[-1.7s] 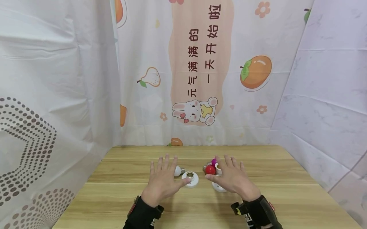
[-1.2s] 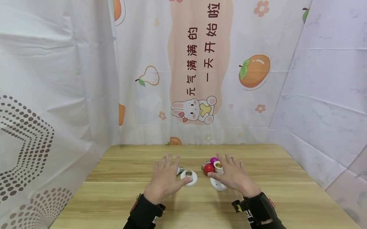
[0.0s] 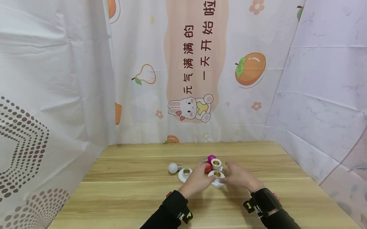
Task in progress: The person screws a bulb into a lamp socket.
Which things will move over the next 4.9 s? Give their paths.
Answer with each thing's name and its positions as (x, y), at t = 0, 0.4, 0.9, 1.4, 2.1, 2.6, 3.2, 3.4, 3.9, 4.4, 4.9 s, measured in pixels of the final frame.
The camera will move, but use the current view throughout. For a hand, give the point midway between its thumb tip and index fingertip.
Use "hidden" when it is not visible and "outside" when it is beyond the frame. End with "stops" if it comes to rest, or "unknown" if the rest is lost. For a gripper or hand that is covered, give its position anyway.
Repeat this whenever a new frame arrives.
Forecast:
white round lamp socket: (217, 178) (217, 177) (217, 177) (216, 177) (215, 178) (211, 177) (202, 173) (200, 171) (195, 166) (190, 160) (186, 158)
left hand: (217, 173) (218, 181) (217, 185) (217, 185) (218, 187) (213, 185) (206, 180) (203, 178) (197, 170) (188, 160) (187, 156)
right hand: (226, 174) (225, 183) (223, 185) (223, 184) (219, 186) (214, 183) (206, 181) (202, 178) (197, 173) (193, 166) (188, 166)

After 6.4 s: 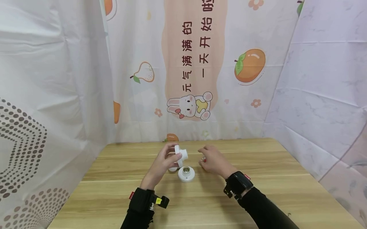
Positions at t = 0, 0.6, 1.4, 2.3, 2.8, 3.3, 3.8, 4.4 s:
red light bulb: (205, 165) (204, 166) (203, 166) (200, 162) (198, 159) (200, 156) stops
right hand: (202, 157) (208, 168) (206, 169) (200, 164) (199, 161) (202, 157) stops

